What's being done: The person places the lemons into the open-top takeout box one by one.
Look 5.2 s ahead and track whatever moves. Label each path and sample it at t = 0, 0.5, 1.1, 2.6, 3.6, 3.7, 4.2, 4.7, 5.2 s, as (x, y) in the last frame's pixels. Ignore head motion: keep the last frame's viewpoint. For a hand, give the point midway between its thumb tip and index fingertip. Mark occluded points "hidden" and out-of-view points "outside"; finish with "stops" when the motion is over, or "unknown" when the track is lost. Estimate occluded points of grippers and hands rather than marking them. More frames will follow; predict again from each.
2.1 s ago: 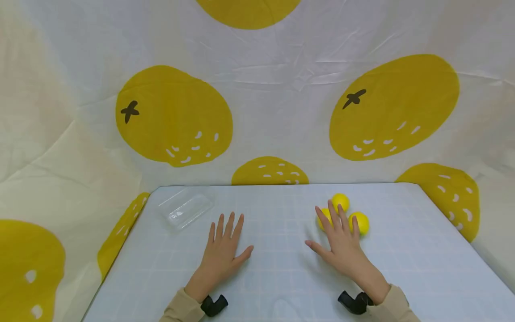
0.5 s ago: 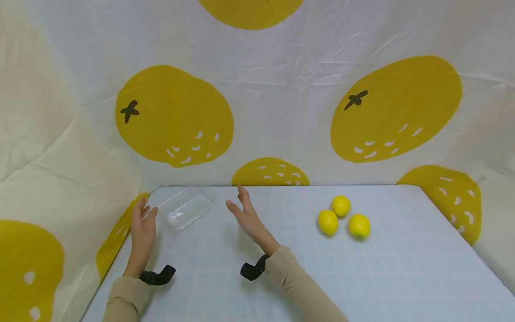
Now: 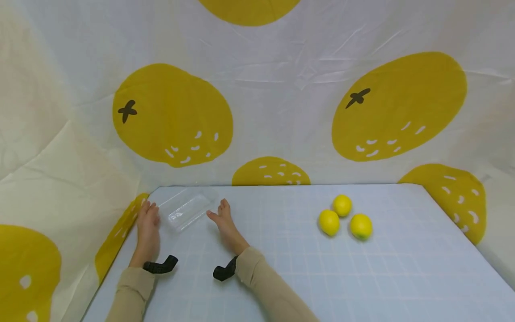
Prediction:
clear plastic takeout box: (186, 209) (187, 209) (190, 213) (217, 227) (260, 237) (264, 237) (283, 239) (289, 238) (290, 238)
left hand: (145, 205) (151, 208) (158, 215) (191, 239) (238, 253) (242, 253) (263, 257) (269, 258) (271, 260)
right hand: (213, 206) (208, 209) (204, 213) (228, 238) (280, 247) (285, 247) (309, 248) stops

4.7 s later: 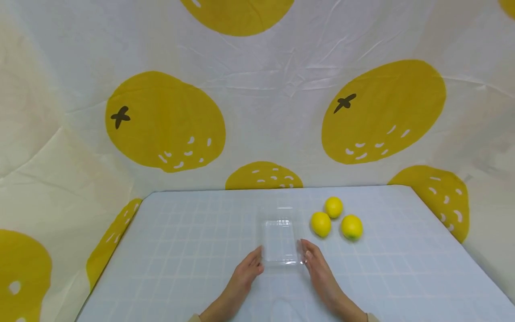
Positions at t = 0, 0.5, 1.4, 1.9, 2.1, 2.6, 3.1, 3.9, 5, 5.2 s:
left hand: (262, 260) (263, 261) (259, 256) (267, 246) (269, 248) stops
right hand: (305, 249) (303, 250) (318, 241) (321, 215) (320, 214) (317, 219) (314, 222) (310, 227) stops

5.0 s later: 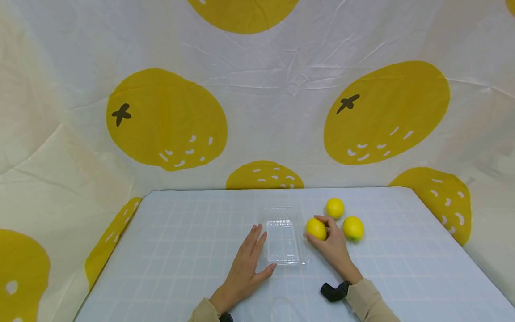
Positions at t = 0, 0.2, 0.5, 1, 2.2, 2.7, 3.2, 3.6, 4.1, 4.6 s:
yellow lemon: (316, 229) (316, 230) (315, 231) (317, 232) (300, 216) (281, 220) (274, 225) stops
right hand: (312, 228) (311, 229) (311, 230) (312, 231) (291, 213) (274, 221) (270, 228) (271, 229) (275, 225) (273, 224)

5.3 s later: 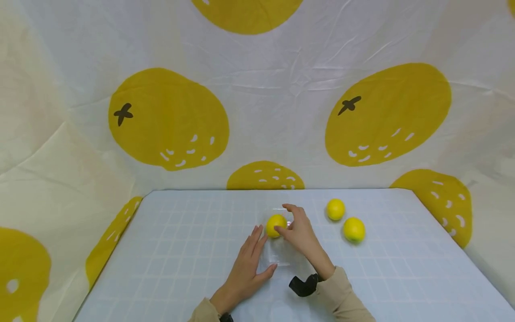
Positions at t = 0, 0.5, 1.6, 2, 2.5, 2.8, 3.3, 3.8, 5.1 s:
yellow lemon: (354, 230) hidden (354, 230) (354, 231) (353, 231) (353, 230) (354, 228) (349, 218) (299, 224)
right hand: (280, 217) (328, 202) (351, 225) (351, 228) (350, 228) (351, 228) (352, 225) (347, 215) (294, 223)

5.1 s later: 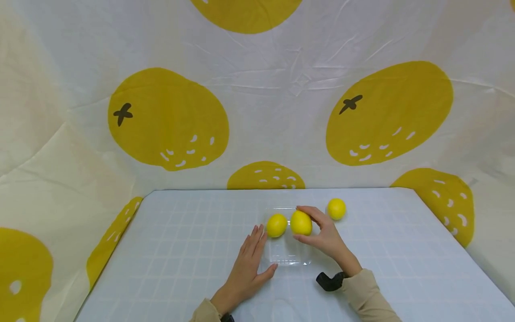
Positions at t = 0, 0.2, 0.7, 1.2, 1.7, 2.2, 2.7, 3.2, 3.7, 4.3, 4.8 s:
yellow lemon: (301, 224) (296, 228) (292, 235) (292, 238) stops
right hand: (296, 223) (291, 230) (287, 238) (287, 241) (286, 242) (286, 241) (290, 235) (314, 211) (338, 201) (334, 208) (332, 210)

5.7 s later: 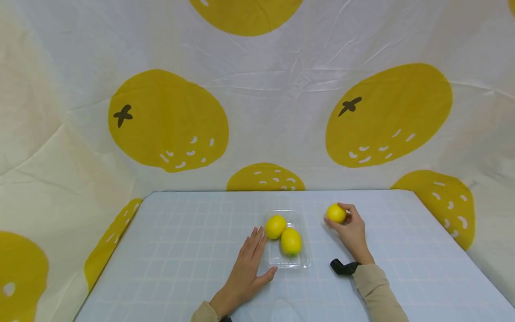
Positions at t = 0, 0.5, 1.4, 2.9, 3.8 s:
yellow lemon: (336, 214) (333, 209) (310, 212) (276, 251) (276, 252)
right hand: (333, 213) (330, 209) (306, 215) (271, 254) (270, 255)

